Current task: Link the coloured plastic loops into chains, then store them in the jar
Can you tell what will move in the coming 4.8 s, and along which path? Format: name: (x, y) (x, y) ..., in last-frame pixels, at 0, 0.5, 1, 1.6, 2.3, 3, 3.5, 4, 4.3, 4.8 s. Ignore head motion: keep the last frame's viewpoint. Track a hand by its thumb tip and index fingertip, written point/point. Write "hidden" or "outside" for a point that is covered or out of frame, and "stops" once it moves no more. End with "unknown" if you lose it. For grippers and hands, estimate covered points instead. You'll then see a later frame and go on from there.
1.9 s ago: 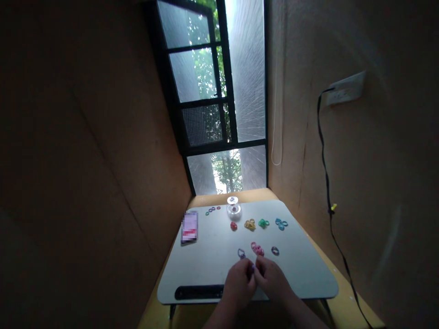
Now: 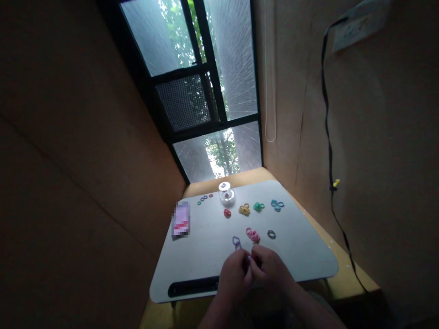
left hand: (250, 263)/(250, 266) (249, 263)/(250, 264) (247, 259)/(251, 262) (247, 258)/(249, 255) (247, 258)/(246, 259) (248, 259)/(246, 260) (247, 259)/(246, 261) (250, 271)/(248, 276) (248, 268)/(247, 274) (248, 261)/(251, 260)
right hand: (252, 259)/(256, 264) (251, 259)/(256, 264) (251, 256)/(250, 257) (251, 256)/(254, 259) stops

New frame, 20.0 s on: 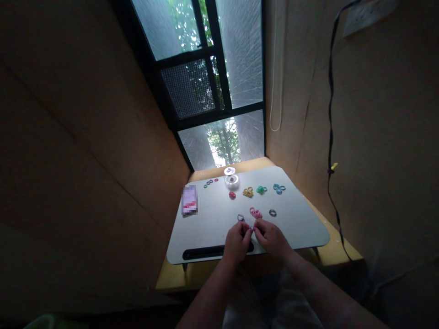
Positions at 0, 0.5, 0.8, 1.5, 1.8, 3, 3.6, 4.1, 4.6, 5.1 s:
purple plastic loop: (252, 228) (252, 228) (251, 229) (240, 220) (240, 217) (239, 219) (239, 219) (239, 219) (239, 219) hidden
small purple plastic ring: (211, 181) (211, 181) (211, 181) (211, 181) (211, 181) (211, 181) hidden hidden (211, 185) (242, 218)
left hand: (250, 230)/(249, 233) (250, 230)/(250, 233) (250, 229)/(249, 233) (241, 218)/(240, 221) (241, 215)/(239, 216) (227, 206)/(229, 205) (213, 182)/(214, 179) (215, 183)/(215, 184) (213, 187)/(215, 186) (241, 218)/(241, 218)
right hand: (255, 229)/(256, 234) (255, 228)/(257, 234) (255, 229)/(257, 234) (256, 229)/(257, 233) (256, 228)/(256, 231) (255, 228)/(255, 231) (255, 227)/(255, 230) (255, 227)/(255, 230) (255, 227)/(255, 230) (254, 227)/(249, 221)

